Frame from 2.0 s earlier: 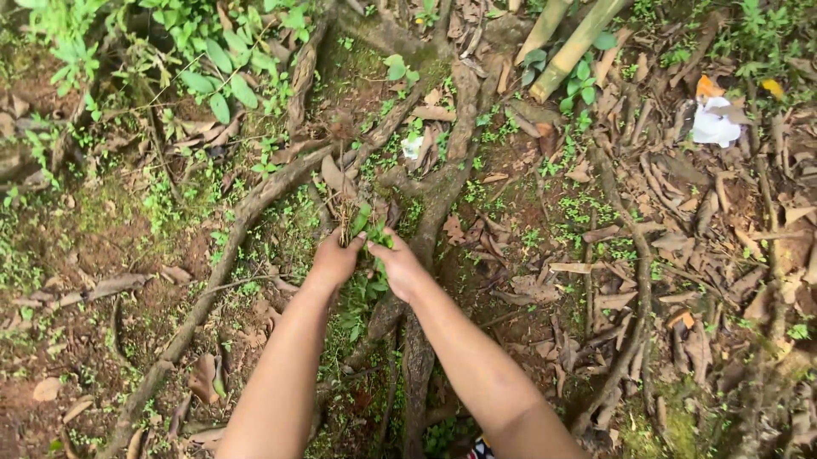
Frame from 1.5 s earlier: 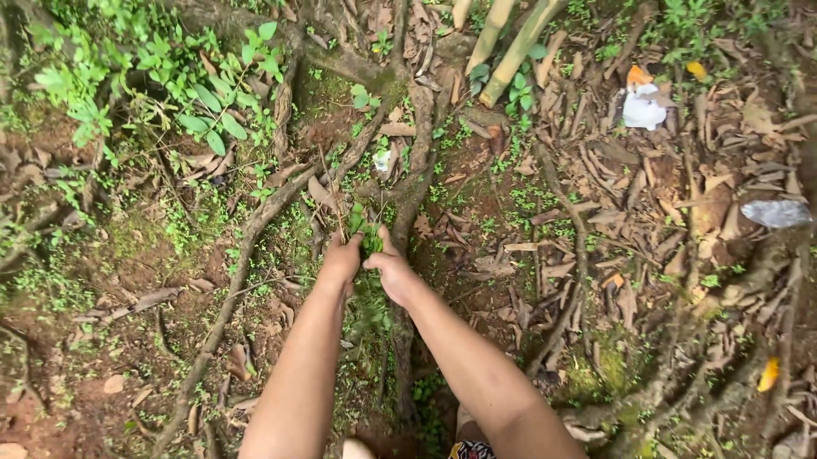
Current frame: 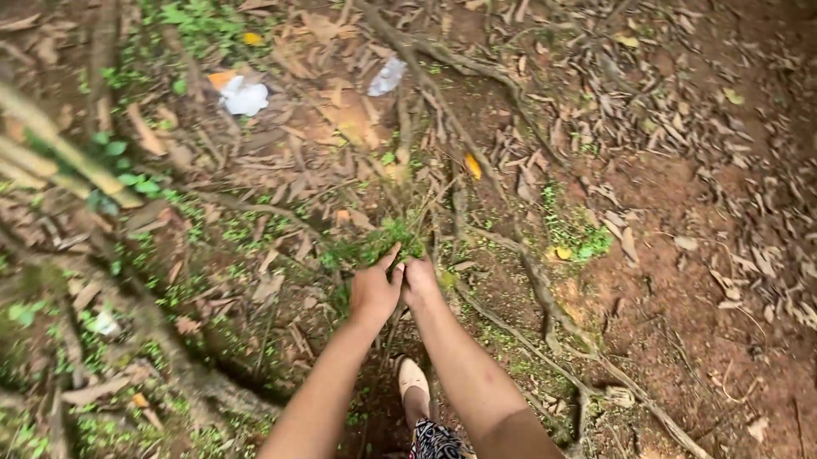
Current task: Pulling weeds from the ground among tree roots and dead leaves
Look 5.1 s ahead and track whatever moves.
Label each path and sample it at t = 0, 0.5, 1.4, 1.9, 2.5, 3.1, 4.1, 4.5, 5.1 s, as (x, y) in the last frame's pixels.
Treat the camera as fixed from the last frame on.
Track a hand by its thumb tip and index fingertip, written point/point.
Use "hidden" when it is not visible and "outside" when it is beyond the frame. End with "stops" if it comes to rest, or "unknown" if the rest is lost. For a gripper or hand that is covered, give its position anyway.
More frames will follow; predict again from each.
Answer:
large bunch of green weeds with roots: (389, 246) (587, 182) (559, 196) stops
left hand: (405, 267)/(402, 244) (440, 248)/(438, 235) (278, 320)/(275, 309) (106, 423)/(111, 408) (141, 355)/(144, 346) (193, 307)/(194, 300) (207, 294)/(208, 287) (219, 288)/(220, 281) (226, 274)/(229, 268)
right hand: (401, 268)/(403, 249) (617, 184)/(641, 181) (310, 279)/(302, 263) (181, 330)/(172, 318) (191, 284)/(184, 279) (243, 277)/(236, 269) (243, 231)/(241, 231) (246, 236)/(244, 236) (236, 224)/(236, 223)

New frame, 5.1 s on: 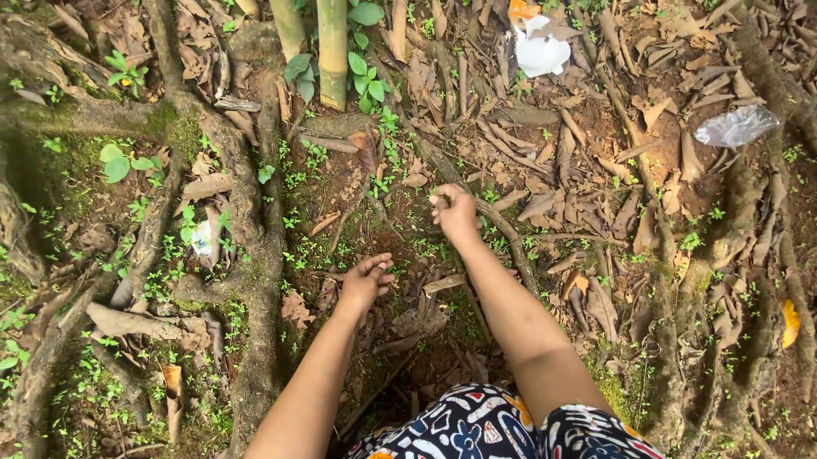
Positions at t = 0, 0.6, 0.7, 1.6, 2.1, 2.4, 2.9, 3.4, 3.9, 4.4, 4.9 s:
small bunch of leafy weed sprigs: (440, 200) (392, 176) (390, 185) (408, 143) (402, 120) (373, 87) (374, 101) (355, 237) (372, 260) stops
left hand: (382, 266)/(389, 256) (365, 264)/(371, 253) (363, 262)/(370, 253) (354, 251)/(360, 240) (352, 247)/(359, 237) (342, 248)/(349, 237) (331, 255)/(338, 244) (373, 236)/(369, 243) (367, 275)/(374, 276) (368, 273)/(376, 271) (372, 268)/(382, 268)
right hand: (435, 201)/(434, 198) (399, 182)/(392, 177) (390, 184)/(384, 179) (399, 145)/(400, 137) (396, 128)/(399, 121) (375, 96)/(378, 60) (374, 109)/(375, 114) (379, 276)/(381, 245) (475, 230)/(477, 221) (478, 236)/(474, 214) (486, 222)/(478, 221)

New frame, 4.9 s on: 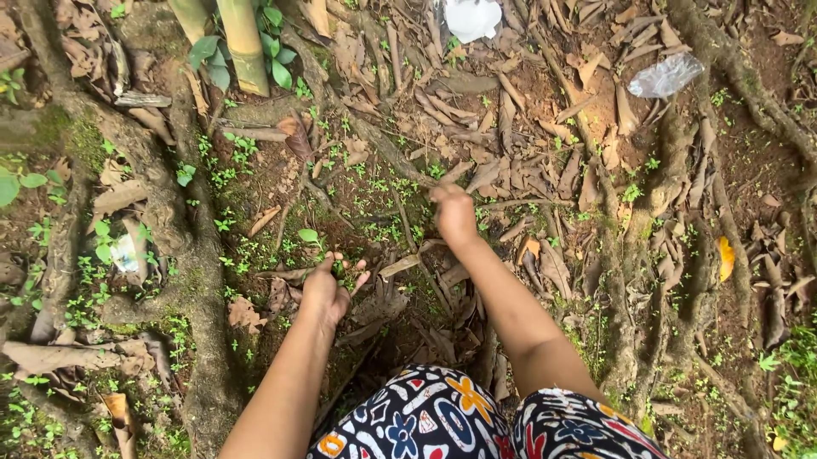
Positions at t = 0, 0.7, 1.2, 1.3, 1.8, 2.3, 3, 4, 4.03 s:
small bunch of leafy weed sprigs: (327, 255) (326, 258) (320, 260) (321, 260) (317, 259) (303, 267) (255, 290) (233, 311) (228, 312)
left hand: (324, 263)/(335, 263) (322, 267)/(334, 265) (317, 267)/(330, 265) (316, 273)/(327, 271) (313, 269)/(326, 266) (300, 272)/(311, 269) (251, 289)/(264, 288) (229, 326)/(240, 323) (226, 325)/(238, 322)
right hand: (438, 201)/(430, 201) (434, 209)/(429, 208) (445, 171)/(440, 172) (442, 184)/(431, 178) (429, 179)/(425, 175) (434, 221)/(419, 221) (402, 241)/(400, 245) (336, 294)/(317, 292) (332, 298)/(315, 293)

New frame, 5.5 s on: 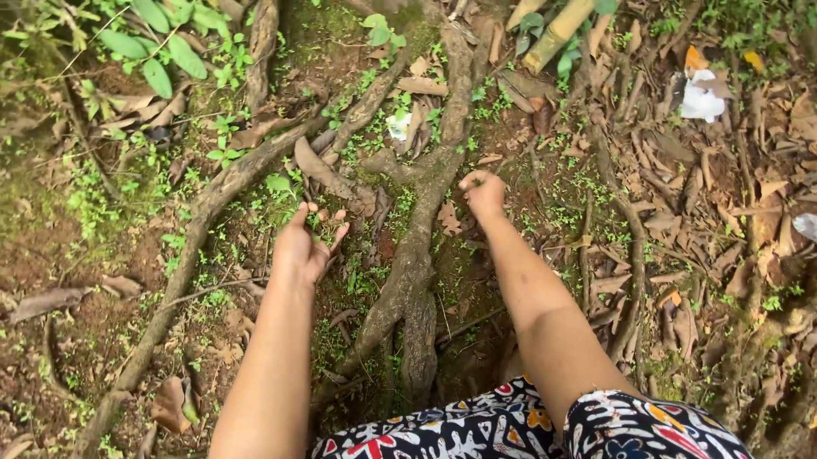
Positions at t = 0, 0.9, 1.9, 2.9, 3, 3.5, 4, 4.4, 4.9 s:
small bunch of leafy weed sprigs: (301, 207) (289, 218) (320, 210) (322, 214) (320, 211) (310, 204) (304, 197) (309, 192) (307, 189)
left hand: (295, 226)/(307, 222) (283, 216)/(300, 238) (315, 211)/(326, 229) (320, 210)/(330, 227) (320, 211)/(330, 228) (311, 210)/(321, 226) (305, 201)/(317, 217) (313, 196)/(322, 214) (313, 192)/(323, 210)
right hand: (469, 182)/(463, 183) (462, 191)/(462, 176) (408, 203)/(408, 203) (433, 154)/(422, 145) (433, 144)/(429, 140) (430, 145)/(421, 142) (451, 101)/(445, 101) (421, 103)/(428, 97) (372, 106)/(369, 113)

